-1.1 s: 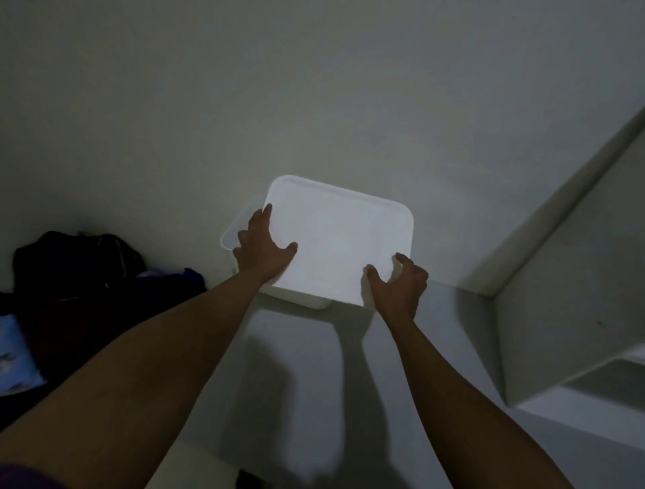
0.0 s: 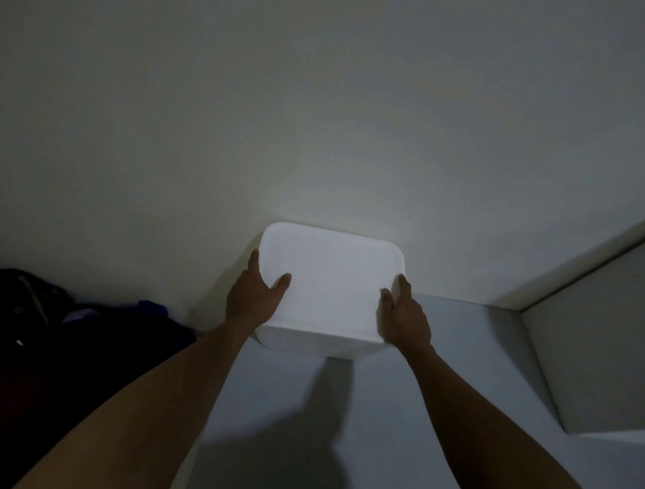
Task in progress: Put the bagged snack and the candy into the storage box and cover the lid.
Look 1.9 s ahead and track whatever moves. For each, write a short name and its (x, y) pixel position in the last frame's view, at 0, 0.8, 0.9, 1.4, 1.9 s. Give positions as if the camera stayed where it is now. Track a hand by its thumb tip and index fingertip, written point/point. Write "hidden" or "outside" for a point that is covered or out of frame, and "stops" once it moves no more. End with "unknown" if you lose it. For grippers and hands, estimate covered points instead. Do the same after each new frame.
left hand: (290, 273)/(252, 251) (287, 266)/(257, 251) (282, 248)/(257, 242) (269, 226)/(264, 242) (282, 225)/(267, 234)
right hand: (386, 288)/(404, 276) (384, 285)/(400, 279) (388, 268)/(402, 266) (400, 249)/(392, 267) (401, 248)/(397, 264)

